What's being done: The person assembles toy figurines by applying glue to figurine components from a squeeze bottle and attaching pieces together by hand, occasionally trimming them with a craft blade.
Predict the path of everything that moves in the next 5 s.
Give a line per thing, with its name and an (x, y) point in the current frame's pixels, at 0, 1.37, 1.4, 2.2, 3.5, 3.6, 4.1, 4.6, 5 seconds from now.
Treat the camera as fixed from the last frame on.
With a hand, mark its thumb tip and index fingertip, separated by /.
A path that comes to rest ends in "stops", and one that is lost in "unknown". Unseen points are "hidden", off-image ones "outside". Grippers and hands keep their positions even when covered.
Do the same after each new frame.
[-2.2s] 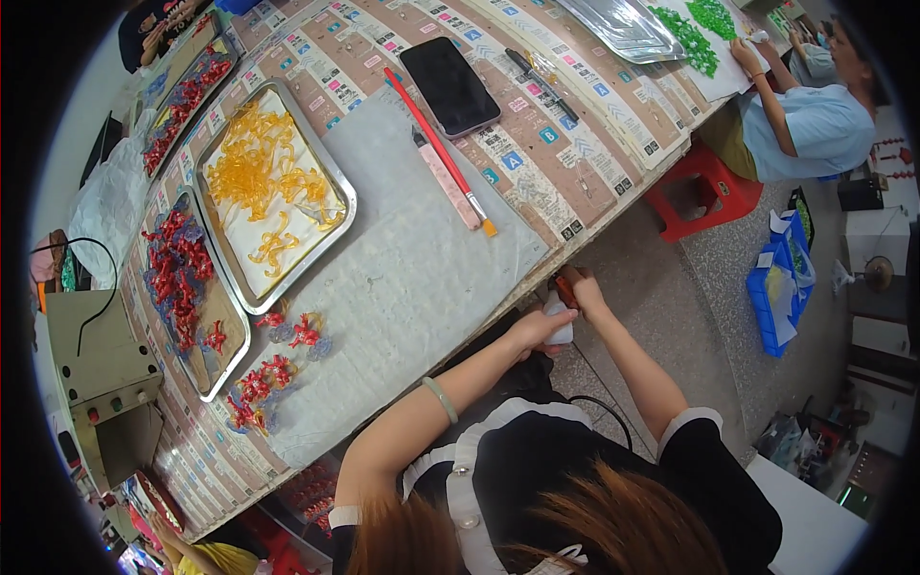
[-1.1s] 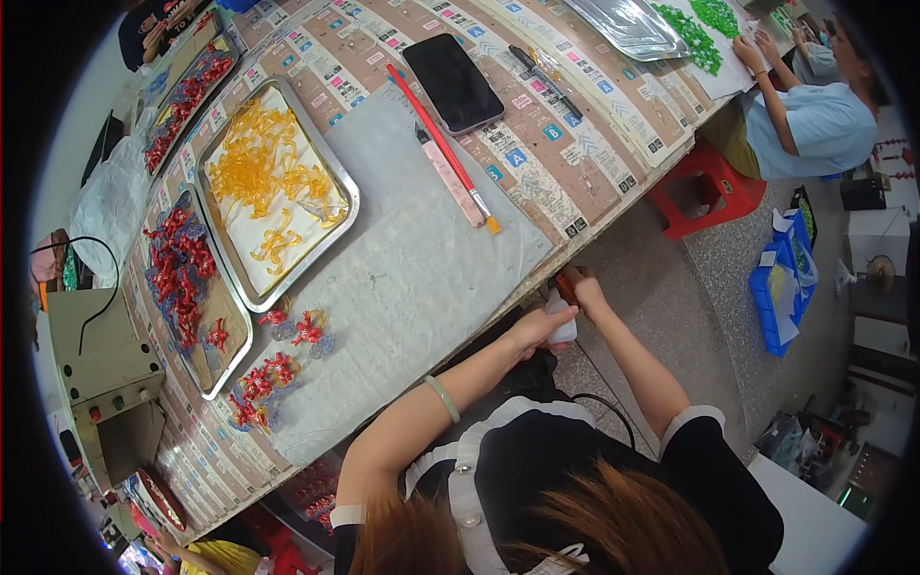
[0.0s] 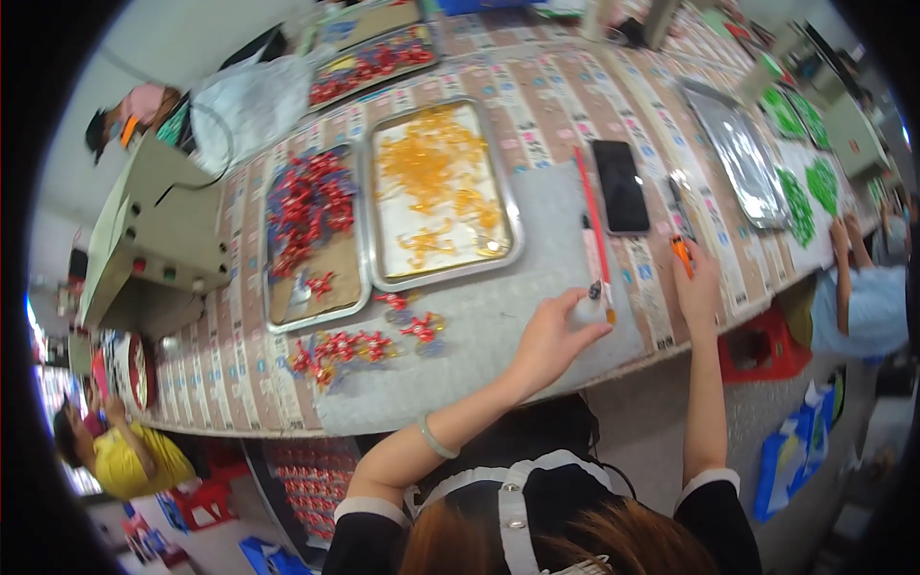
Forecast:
translucent glue squeeze bottle: (586, 308) (513, 194) stops
orange craft knife: (683, 254) (654, 259) stops
red figurine with blue base: hidden (301, 267) (299, 267) (293, 264) (420, 390) (420, 392) (416, 384) (417, 378) (410, 374)
translucent yellow plastic piece: hidden hidden hidden (428, 223) (415, 376) (415, 377) (416, 376) (410, 378) (413, 365)
left hand: (610, 330)/(596, 304) (296, 280)/(286, 261) (294, 281)/(285, 263) (285, 265)/(283, 258) (416, 377)/(424, 352) (416, 379)/(424, 353) (408, 383)/(414, 356) (399, 386)/(410, 364) (390, 362)/(404, 345)
right hand: (679, 258)/(685, 241) (407, 246)/(410, 236) (407, 245)/(410, 236) (435, 235)/(436, 231) (427, 390)/(423, 378) (427, 389)/(423, 377) (429, 391)/(430, 381) (430, 390)/(429, 383) (436, 379)/(435, 364)

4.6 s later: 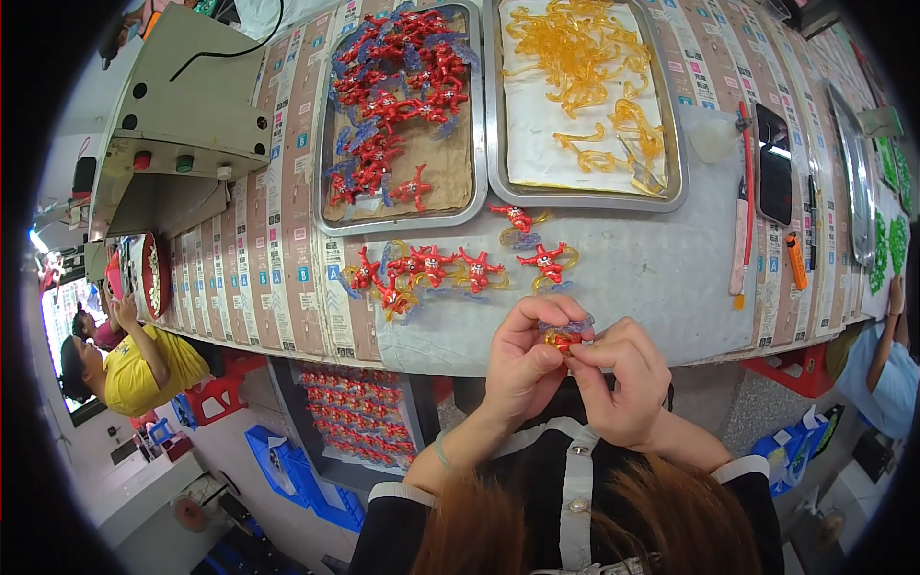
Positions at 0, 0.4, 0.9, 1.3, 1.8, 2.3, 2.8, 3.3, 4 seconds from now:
red figurine with blue base: (566, 342) (559, 335) (567, 333) (571, 321) (589, 336) (578, 309) (577, 299) (583, 293) (550, 322)
translucent yellow plastic piece: (556, 339) (565, 323) (573, 318) (586, 321) (597, 314) (608, 307) (603, 303) (606, 303) (579, 327)
left hand: (551, 357)/(557, 318) (541, 319)/(558, 294) (549, 305)/(567, 286) (536, 287)/(558, 276) (575, 336)/(598, 292) (584, 323)/(591, 314) (580, 304)/(589, 307) (582, 310)/(574, 307) (524, 294)/(559, 271)
right hand: (573, 355)/(582, 352) (585, 343)/(593, 327) (599, 335)/(596, 324) (590, 340)/(591, 310) (595, 347)/(591, 320) (611, 319)/(611, 308) (613, 312)/(613, 299) (614, 309)/(609, 298) (658, 312)/(669, 278)

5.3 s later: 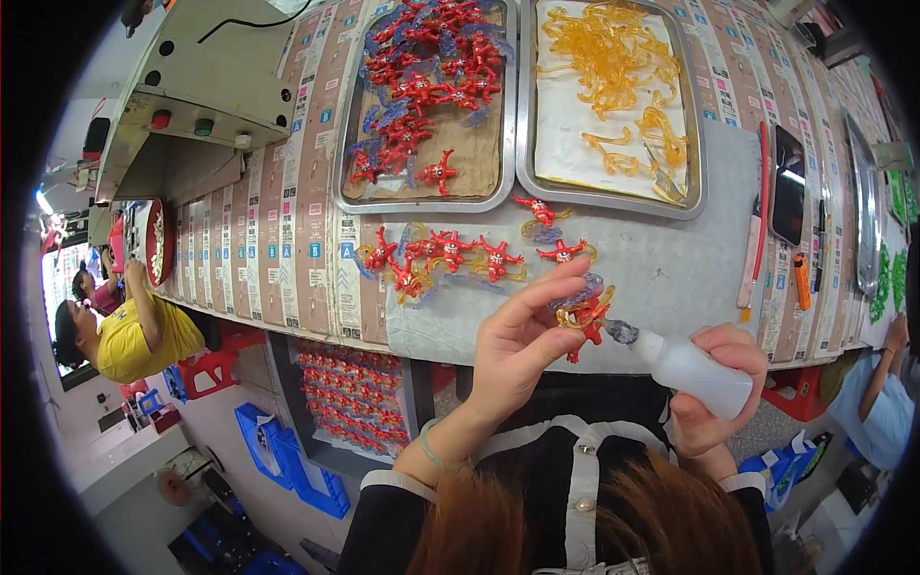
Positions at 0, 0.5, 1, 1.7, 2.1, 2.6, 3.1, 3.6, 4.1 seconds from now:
translucent glue squeeze bottle: (691, 371) (679, 367) (676, 375) (700, 360) (692, 360) (688, 366) (716, 254) stops
red figurine with blue base: (584, 319) (583, 320) (584, 321) (571, 321) (571, 321) (571, 321) (571, 322) (606, 345) (605, 357)
translucent yellow plastic piece: (597, 302) (597, 302) (598, 302) (591, 307) (591, 307) (591, 307) (598, 314) (608, 328) (604, 338)
left hand: (577, 335)/(578, 280) (576, 335)/(578, 283) (572, 338)/(576, 281) (545, 302)/(557, 273) (545, 303)/(554, 271) (546, 302)/(553, 270) (541, 297)/(558, 271) (583, 320)/(596, 294) (586, 336)/(602, 304)
right hand: (661, 407)/(715, 353) (650, 398)/(706, 346) (641, 409)/(701, 360) (681, 399)/(730, 339) (666, 396)/(720, 340) (657, 399)/(717, 347) (703, 266)/(737, 246) (605, 358)/(625, 329) (606, 369)/(627, 338)

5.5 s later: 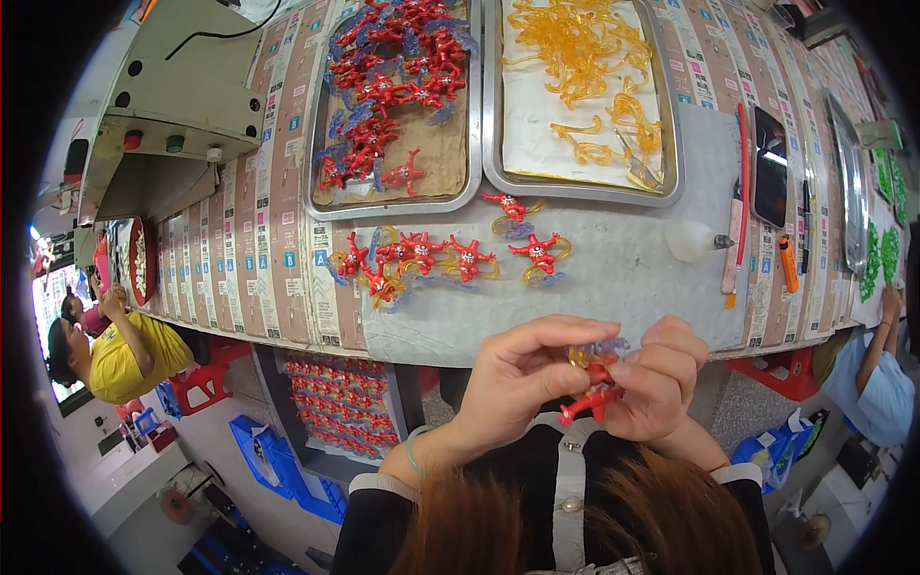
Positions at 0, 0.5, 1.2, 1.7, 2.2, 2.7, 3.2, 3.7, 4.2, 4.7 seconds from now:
translucent glue squeeze bottle: (694, 240) (694, 240) (694, 240) (689, 296) (691, 356) (676, 349) (673, 353) (724, 212) (722, 197) (722, 197)
red figurine with blue base: (595, 385) (590, 310) (599, 321) (575, 309) (562, 314) (563, 315) (564, 315) (554, 292) (525, 283) (525, 283)
red figurine with blue base: (404, 174) (404, 174) (404, 174) (404, 174) (404, 174) (404, 174) (404, 174) (404, 174) (404, 174) (450, 225)
translucent yellow plastic piece: (588, 361) (618, 309) (611, 311) (596, 289) (583, 289) (584, 290) (585, 291) (570, 295) (555, 299) (555, 299)
left hand: (579, 375)/(599, 328) (579, 332)/(581, 289) (582, 329)/(581, 292) (562, 309)/(563, 263) (564, 324)/(556, 270) unknown
right hand: (587, 387)/(616, 368) (630, 331)/(636, 292) (638, 310)/(645, 295) (684, 319)/(690, 261) (660, 387)/(716, 339) (648, 370)/(698, 329) (644, 372)/(694, 333) (720, 226)/(739, 208) (661, 203)/(667, 187) (590, 134)/(579, 125)

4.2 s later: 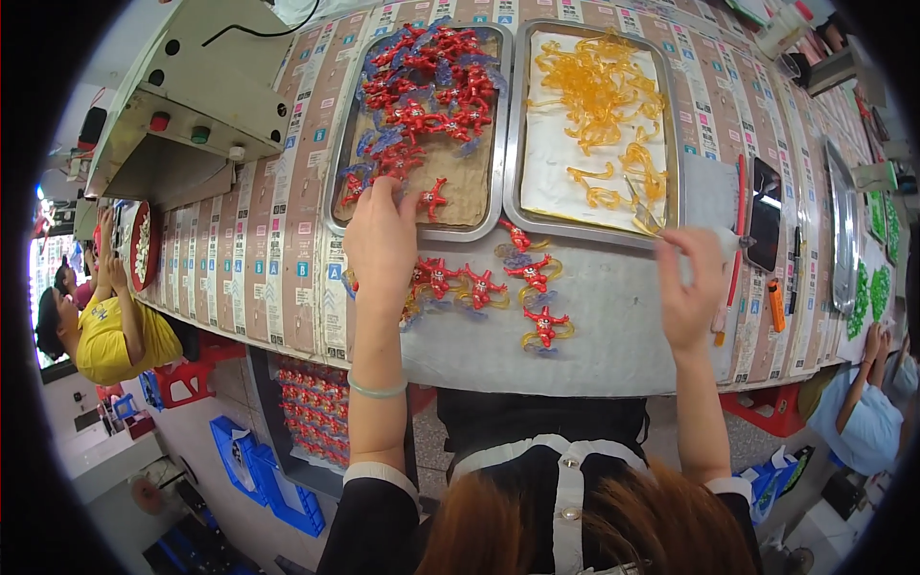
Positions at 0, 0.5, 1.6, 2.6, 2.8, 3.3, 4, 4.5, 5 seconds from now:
red figurine with blue base: (430, 198) (473, 255) (566, 360) (574, 352) (574, 353) (576, 362) (578, 359) (571, 365) (575, 370)
translucent yellow plastic piece: hidden (585, 179) (580, 351) (571, 345) (569, 343) (572, 351) (579, 345) (567, 351) (576, 364)
left hand: (413, 194)/(393, 187) (447, 238)/(453, 215) (564, 336)/(583, 310) (576, 358)/(587, 303) (575, 357)/(586, 308) (573, 373)/(581, 331) (579, 361)/(592, 314) (578, 371)/(584, 332) (589, 387)/(598, 344)
right hand: (664, 248)/(671, 234) (604, 179)/(594, 170) (603, 363)/(602, 350) (587, 366)/(589, 353) (585, 364)/(589, 350) (581, 366)/(596, 361) stops

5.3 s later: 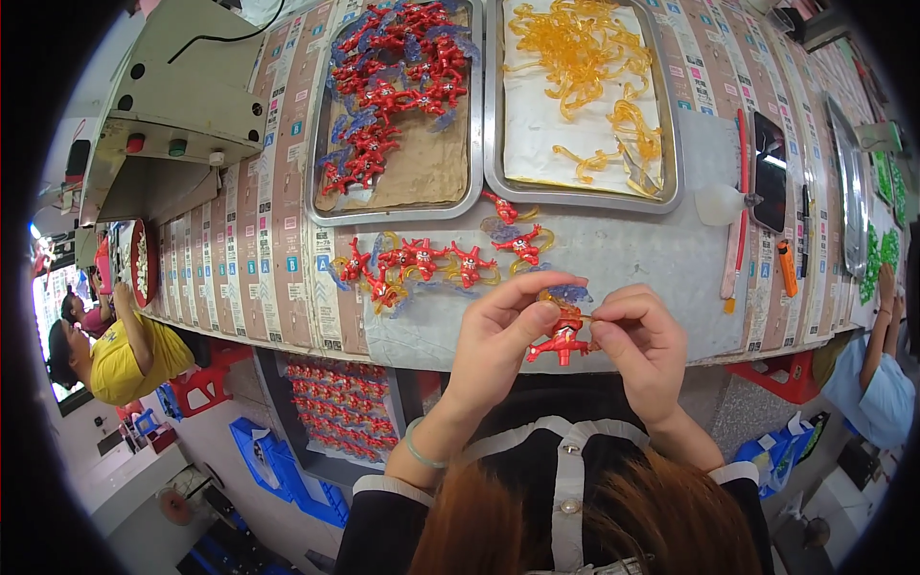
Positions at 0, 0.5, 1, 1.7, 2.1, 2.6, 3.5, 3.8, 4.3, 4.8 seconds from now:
translucent glue squeeze bottle: (722, 204) (722, 204) (722, 204) (722, 204) (722, 204) (722, 204) (740, 217) (704, 295) (668, 366) (655, 359)
red figurine with blue base: (563, 332) (559, 322) (565, 313) (566, 307) (569, 293) (576, 296) (565, 334) (567, 332) (566, 305) (563, 308)
translucent yellow plastic piece: (571, 313) (568, 308) (581, 320) (594, 305) (598, 296) (603, 304) (582, 325) (583, 319) (577, 289) (574, 289)
left hand: (553, 308)/(569, 278) (549, 301)/(561, 271) (543, 279)/(560, 260) (573, 326)/(571, 305) (571, 305)/(576, 293) (574, 316)/(573, 292) (544, 325)/(565, 282) (551, 332)/(565, 287) (558, 325)/(553, 271) (559, 326)/(554, 273)
right hand: (601, 326)/(600, 316) (590, 326)/(585, 315) (579, 330)/(589, 300) (606, 314)/(607, 293) (605, 305)/(613, 292) (608, 316)/(610, 294) (722, 223)/(739, 201) (708, 315)/(711, 259) (648, 398)/(696, 343) (634, 384)/(681, 337)

